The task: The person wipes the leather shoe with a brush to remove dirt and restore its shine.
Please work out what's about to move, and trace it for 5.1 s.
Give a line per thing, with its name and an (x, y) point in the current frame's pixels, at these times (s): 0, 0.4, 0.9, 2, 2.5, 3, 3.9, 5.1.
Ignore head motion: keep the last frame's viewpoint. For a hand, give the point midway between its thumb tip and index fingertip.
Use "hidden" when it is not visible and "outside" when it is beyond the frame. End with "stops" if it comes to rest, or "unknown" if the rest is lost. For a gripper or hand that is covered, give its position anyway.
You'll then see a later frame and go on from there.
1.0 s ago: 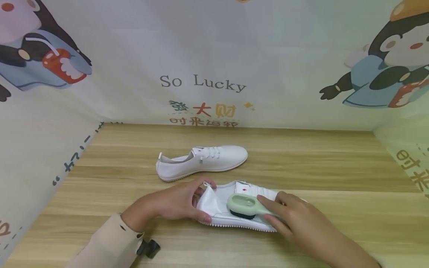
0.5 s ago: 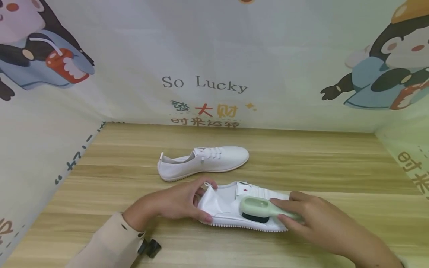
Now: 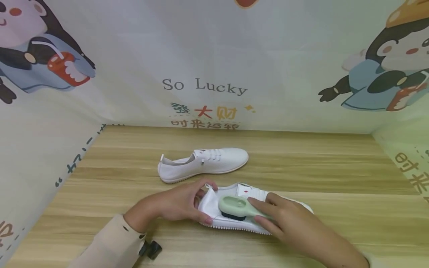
white leather shoe: (251, 209) (251, 208) (251, 210) (247, 208) (245, 208) (246, 209) (238, 201) (239, 201)
light green shoe brush: (247, 209) (232, 207) (250, 210) (286, 210) (280, 214) (262, 213) (281, 198) (287, 200)
left hand: (210, 200) (210, 200) (209, 200) (204, 197) (204, 196) (204, 197) (198, 194) (197, 204)
right hand: (244, 204) (230, 203) (245, 204) (281, 204) (274, 208) (257, 207) (275, 196) (279, 195)

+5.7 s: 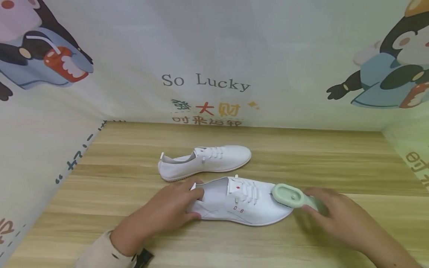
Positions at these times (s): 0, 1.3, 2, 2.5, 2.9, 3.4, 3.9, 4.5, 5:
light green shoe brush: (300, 199) (289, 198) (299, 196) (294, 207) (288, 201) (291, 197) (295, 196) (299, 204) (291, 198)
right hand: (289, 195) (281, 194) (288, 192) (283, 202) (278, 198) (282, 193) (287, 192) (287, 200) (282, 195)

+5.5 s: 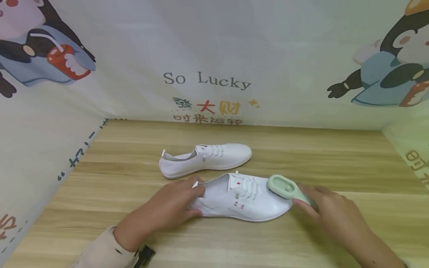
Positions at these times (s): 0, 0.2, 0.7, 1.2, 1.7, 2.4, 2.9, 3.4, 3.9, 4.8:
light green shoe brush: (294, 192) (296, 192) (300, 194) (299, 199) (293, 197) (297, 192) (302, 197) (293, 200) (292, 195) (296, 193)
right hand: (285, 189) (287, 190) (290, 191) (289, 197) (283, 195) (287, 191) (292, 194) (282, 199) (282, 192) (287, 192)

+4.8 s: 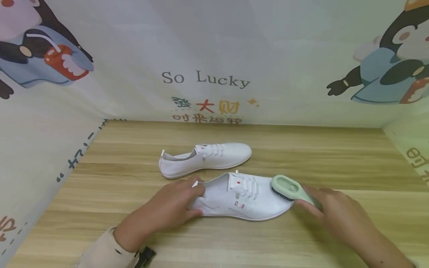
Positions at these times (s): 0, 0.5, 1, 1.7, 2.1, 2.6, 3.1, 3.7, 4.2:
light green shoe brush: (296, 192) (301, 196) (294, 201) (291, 192) (292, 190) (300, 189) (305, 193) (295, 196) (290, 191)

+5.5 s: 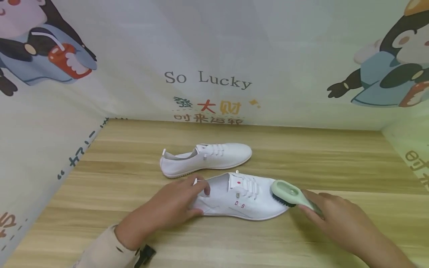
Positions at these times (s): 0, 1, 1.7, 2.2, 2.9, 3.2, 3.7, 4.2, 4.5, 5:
white leather shoe: (241, 197) (240, 197) (245, 199) (243, 191) (243, 195) (243, 195) (243, 199) (244, 208) (242, 205) (239, 206)
light green shoe brush: (297, 197) (292, 195) (299, 183) (304, 179) (300, 181) (298, 184) (296, 186) (295, 187) stops
left hand: (202, 197) (197, 198) (200, 192) (205, 181) (201, 186) (200, 186) (203, 188) (203, 189) (205, 186) (203, 184)
right hand: (288, 195) (284, 193) (289, 182) (294, 179) (290, 182) (289, 183) (288, 186) (286, 186) (284, 186) (284, 189)

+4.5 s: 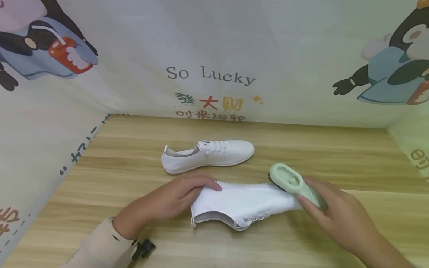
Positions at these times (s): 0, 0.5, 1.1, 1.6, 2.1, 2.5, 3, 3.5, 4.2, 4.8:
light green shoe brush: (297, 185) (296, 187) (285, 195) (266, 199) (242, 206) (230, 205) (252, 204) (273, 205) (284, 200) (265, 203)
right hand: (287, 184) (287, 187) (277, 194) (260, 193) (235, 200) (224, 200) (245, 197) (265, 200) (275, 196) (259, 198)

